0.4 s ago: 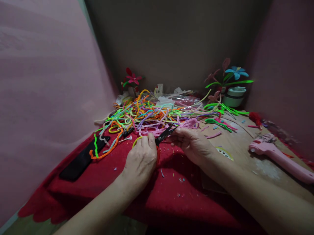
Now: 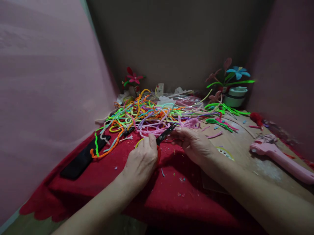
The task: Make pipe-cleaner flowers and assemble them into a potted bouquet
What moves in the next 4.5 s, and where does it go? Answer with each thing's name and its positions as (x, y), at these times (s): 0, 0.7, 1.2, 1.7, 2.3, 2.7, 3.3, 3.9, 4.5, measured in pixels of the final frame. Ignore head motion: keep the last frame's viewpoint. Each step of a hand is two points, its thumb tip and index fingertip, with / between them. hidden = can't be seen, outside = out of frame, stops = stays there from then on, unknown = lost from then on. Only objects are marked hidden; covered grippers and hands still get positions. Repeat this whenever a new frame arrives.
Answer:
scissors with yellow and red handles: (158, 140) (121, 147) (116, 144) (155, 149) (155, 148) (156, 148) (157, 150) (126, 145) (127, 142)
pink pipe-cleaner petal: (190, 123) (188, 122) (185, 122) (186, 123) (186, 123) (186, 124) (185, 124) (184, 124) (181, 122)
left hand: (148, 147)/(151, 143) (123, 152)/(119, 152) (119, 152)/(115, 148) (144, 159)/(149, 147) (144, 157)/(150, 146) (145, 157)/(149, 149) (146, 161)/(151, 151) (128, 149)/(122, 152) (171, 142)/(171, 141)
right hand: (177, 130)/(173, 131) (177, 131)/(174, 132) (176, 129)/(172, 132) (174, 130)/(172, 133) (175, 131)/(172, 133) (175, 131)/(173, 134) (176, 132)/(172, 134) (174, 133)/(173, 135) (172, 133)/(173, 137)

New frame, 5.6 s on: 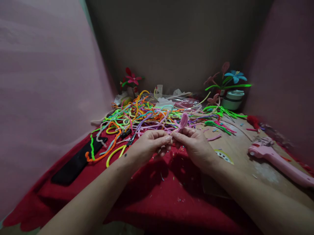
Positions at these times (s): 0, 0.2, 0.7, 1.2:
left hand: (174, 139)/(170, 146) (178, 138)/(174, 142) (182, 136)/(177, 139) (177, 135)/(174, 137)
right hand: (173, 133)/(173, 139) (178, 128)/(176, 134) stops

